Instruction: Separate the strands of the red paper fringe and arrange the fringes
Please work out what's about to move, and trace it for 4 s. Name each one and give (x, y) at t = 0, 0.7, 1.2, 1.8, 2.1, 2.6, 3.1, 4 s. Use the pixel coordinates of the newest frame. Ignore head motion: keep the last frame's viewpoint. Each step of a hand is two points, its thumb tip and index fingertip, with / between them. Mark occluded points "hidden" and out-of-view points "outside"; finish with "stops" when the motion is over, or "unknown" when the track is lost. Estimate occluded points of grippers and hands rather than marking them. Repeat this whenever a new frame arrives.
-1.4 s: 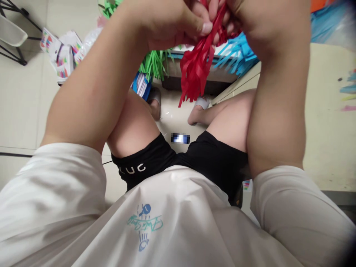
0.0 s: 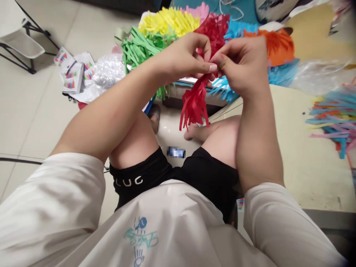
red paper fringe tassel: (198, 95) (197, 92) (196, 93) (196, 91) (196, 92) (197, 89) stops
left hand: (214, 71)/(205, 62) (207, 76)/(209, 61) (209, 78)/(206, 62) (205, 77)/(206, 63) (205, 78)/(206, 62) (207, 76)/(206, 61) (209, 76)/(209, 59) (212, 78)/(211, 54)
right hand: (204, 58)/(210, 66) (203, 66)/(211, 66) (206, 65)/(216, 63) (213, 64)/(218, 62) (208, 63)/(217, 62) (207, 65)/(218, 64) (209, 61)/(222, 63) (209, 62)/(221, 62)

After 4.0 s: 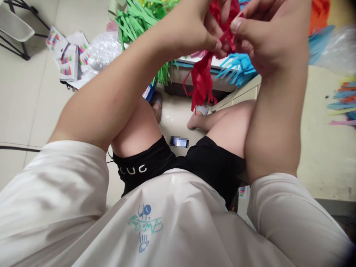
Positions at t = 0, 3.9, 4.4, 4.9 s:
red paper fringe tassel: (206, 65) hidden (184, 65) (184, 67)

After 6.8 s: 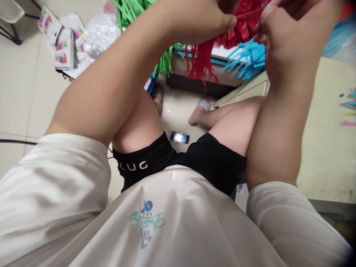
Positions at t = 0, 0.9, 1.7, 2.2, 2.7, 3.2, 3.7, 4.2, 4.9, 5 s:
red paper fringe tassel: (204, 50) (196, 59) (194, 80) (293, 77) outside stops
pile of red paper fringes: (244, 26) (244, 26) (244, 26) (244, 26) (244, 26) (244, 26) (244, 26) outside outside outside
left hand: (228, 20)/(224, 24) (220, 23)/(217, 32) (239, 63)/(217, 64) outside outside/(244, 20) outside outside (200, 32)/(193, 27) (191, 45)/(188, 31) (192, 43)/(188, 30)
right hand: (263, 16)/(274, 10) (246, 26)/(257, 27) (237, 45)/(240, 64) unknown

